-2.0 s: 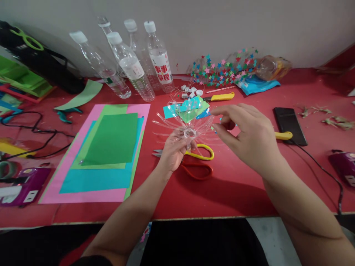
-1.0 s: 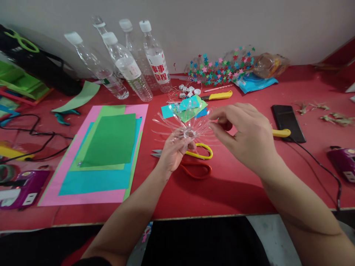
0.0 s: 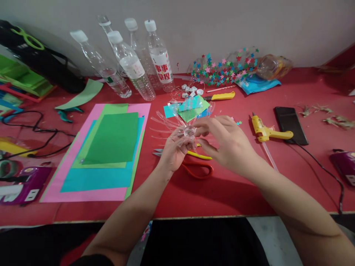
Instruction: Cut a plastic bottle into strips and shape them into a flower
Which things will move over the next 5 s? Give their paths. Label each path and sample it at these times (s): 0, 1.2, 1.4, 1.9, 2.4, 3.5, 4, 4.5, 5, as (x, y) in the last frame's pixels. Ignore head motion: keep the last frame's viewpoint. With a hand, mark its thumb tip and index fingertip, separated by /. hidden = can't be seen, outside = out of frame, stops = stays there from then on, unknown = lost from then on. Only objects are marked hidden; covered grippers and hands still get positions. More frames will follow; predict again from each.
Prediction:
right hand: (201, 137)/(193, 130) (201, 136)/(195, 136) (202, 138)/(195, 134) (220, 138)/(219, 136) (211, 135)/(212, 144) (212, 139)/(211, 140) (198, 140)/(199, 144) (201, 140)/(203, 144) (210, 135)/(213, 143)

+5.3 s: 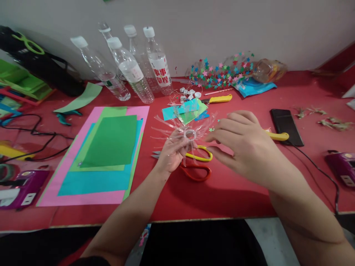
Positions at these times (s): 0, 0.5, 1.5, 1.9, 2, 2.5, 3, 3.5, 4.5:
right hand: (210, 142)/(210, 146) (216, 135)/(216, 140) (208, 138)/(209, 143) (196, 145)/(198, 146) (195, 145)/(197, 146) (196, 148)/(195, 150) (201, 145)/(202, 148) (214, 141)/(214, 144) (210, 138)/(212, 143)

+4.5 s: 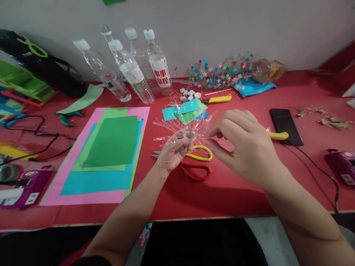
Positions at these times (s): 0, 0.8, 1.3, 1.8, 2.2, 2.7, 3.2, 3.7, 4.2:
right hand: (210, 137)/(211, 142) (195, 141)/(196, 143) (194, 142)/(195, 146) (196, 143)/(195, 144) (206, 141)/(206, 144) (219, 133)/(218, 135) (207, 137)/(200, 128) (201, 142)/(202, 144) (193, 142)/(197, 147)

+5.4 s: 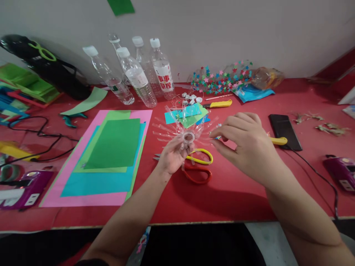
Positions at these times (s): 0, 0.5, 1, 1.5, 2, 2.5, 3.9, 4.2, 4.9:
right hand: (213, 139)/(213, 142) (212, 137)/(207, 134) (204, 146)/(205, 148) (197, 146)/(198, 149) (199, 146)/(201, 154) (202, 144)/(203, 150) (208, 139)/(210, 147) (205, 149)/(205, 151) (202, 152)/(205, 160)

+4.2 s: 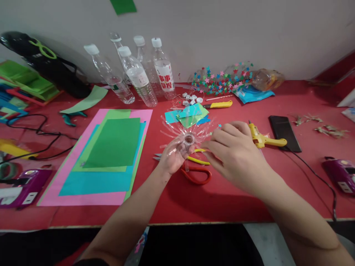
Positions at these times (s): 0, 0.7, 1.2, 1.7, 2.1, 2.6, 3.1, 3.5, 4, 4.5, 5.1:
clear plastic bottle top cut into strips: (189, 140) (188, 139) (191, 140) (190, 141) (191, 142) (193, 143) (194, 145) (195, 144) (189, 141) (183, 136) (185, 138)
left hand: (185, 139)/(189, 137) (186, 138)/(189, 137) (187, 139)/(192, 137) (188, 138)/(193, 140) (190, 140)/(197, 141) (191, 140)/(197, 143) (191, 140)/(200, 144) (194, 144)/(199, 144) (188, 138)/(193, 139) (179, 133)/(186, 132) (183, 135)/(188, 135)
right hand: (205, 150)/(206, 152) (202, 152)/(206, 161) (209, 146)/(207, 148) (217, 139)/(214, 140) (215, 134)/(206, 126) (218, 131)/(207, 129) (222, 126)/(208, 126) (213, 132)/(205, 130) (203, 146)/(205, 147) stops

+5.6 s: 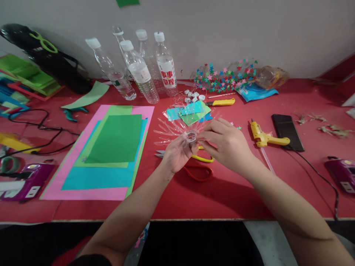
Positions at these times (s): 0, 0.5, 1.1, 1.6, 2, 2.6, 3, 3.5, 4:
left hand: (189, 134)/(194, 135) (189, 135)/(192, 134) (185, 133)/(191, 132) (182, 134)/(188, 131) (185, 134)/(190, 131) (187, 136)/(189, 129) (185, 135)/(188, 129) (185, 136)/(191, 132) (186, 135)/(192, 133)
right hand: (199, 140)/(197, 140) (197, 142)/(197, 145) (204, 142)/(204, 142) (226, 134)/(224, 136) (213, 140)/(213, 139) (210, 141)/(205, 144) (221, 138)/(215, 129) (232, 125)/(226, 127) (230, 123)/(223, 124)

